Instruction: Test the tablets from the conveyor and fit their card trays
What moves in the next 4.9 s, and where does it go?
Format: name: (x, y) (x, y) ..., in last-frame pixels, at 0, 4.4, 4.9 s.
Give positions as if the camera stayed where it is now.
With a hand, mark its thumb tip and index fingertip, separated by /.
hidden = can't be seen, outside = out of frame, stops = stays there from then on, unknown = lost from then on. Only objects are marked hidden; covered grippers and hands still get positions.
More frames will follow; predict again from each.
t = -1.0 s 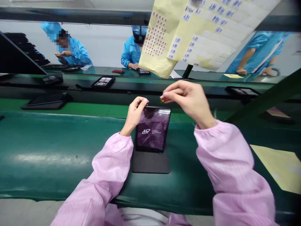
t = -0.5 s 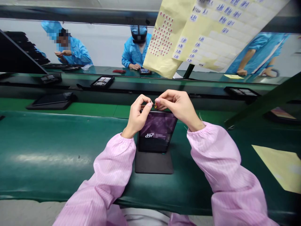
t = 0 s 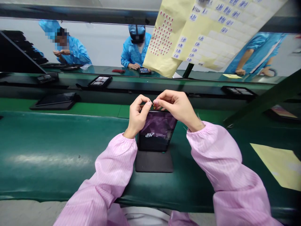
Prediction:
black tablet with boot logo: (157, 132) (151, 127) (155, 133)
small card with orange tab: (155, 106) hidden (182, 142)
left hand: (151, 102)/(150, 106) (140, 126)/(140, 119) (140, 123)/(139, 112)

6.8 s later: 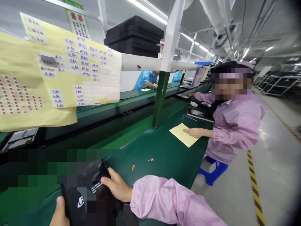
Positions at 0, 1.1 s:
black tablet with boot logo: (87, 198) (94, 204)

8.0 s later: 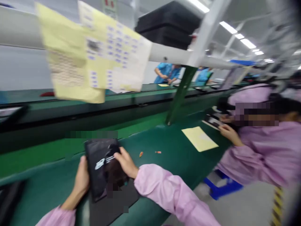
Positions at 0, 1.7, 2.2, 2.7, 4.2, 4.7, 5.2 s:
black tablet with boot logo: (106, 168) (109, 177) (87, 191) hidden outside stops
black tablet with colourful wallpaper: hidden hidden outside hidden (109, 185) (109, 177) (110, 175)
black foam pad: (115, 204) (109, 217) outside hidden outside stops
right hand: (114, 154)/(112, 151) (123, 181)/(128, 164) (103, 194)/(108, 175) (27, 210)/(47, 196) (118, 175)/(129, 149) (119, 175)/(126, 148) (119, 175)/(126, 148)

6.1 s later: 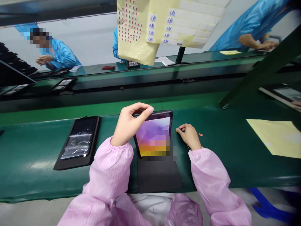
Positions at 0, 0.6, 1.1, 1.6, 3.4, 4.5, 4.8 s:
black tablet with colourful wallpaper: (154, 135) (153, 140) (149, 141) (147, 142) (147, 132) (153, 130) (154, 131)
small card with orange tab: (180, 131) (164, 115) (146, 123) (145, 125) (144, 109) (147, 105) (147, 103)
left hand: (153, 109)/(153, 112) (137, 114)/(140, 119) (137, 116)/(141, 121) (136, 116)/(141, 122) (133, 101)/(141, 107) (131, 118)/(154, 121) (134, 118)/(153, 124)
right hand: (178, 129)/(179, 129) (168, 109)/(171, 105) (143, 122)/(147, 123) (142, 123)/(147, 126) unknown

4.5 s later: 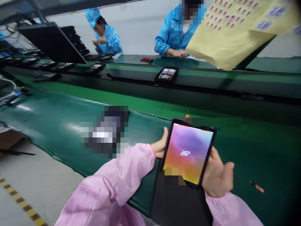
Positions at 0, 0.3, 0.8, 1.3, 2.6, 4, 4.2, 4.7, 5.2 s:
black tablet with colourful wallpaper: (188, 153) (187, 152) (187, 152) (187, 152) (183, 151) stops
small card with orange tab: (188, 116) (186, 114) (186, 114) (186, 113) (183, 115) stops
left hand: (163, 125)/(190, 139) (166, 126)/(186, 141) (168, 127)/(185, 144) (167, 127)/(187, 142) (164, 126)/(188, 136) stops
right hand: (232, 160)/(202, 141) (227, 158)/(200, 140) (220, 155)/(199, 137) (220, 155)/(199, 138) (216, 154)/(202, 136) (174, 178)/(185, 159) (207, 164)/(212, 147) (205, 162)/(200, 149) (206, 162)/(200, 149)

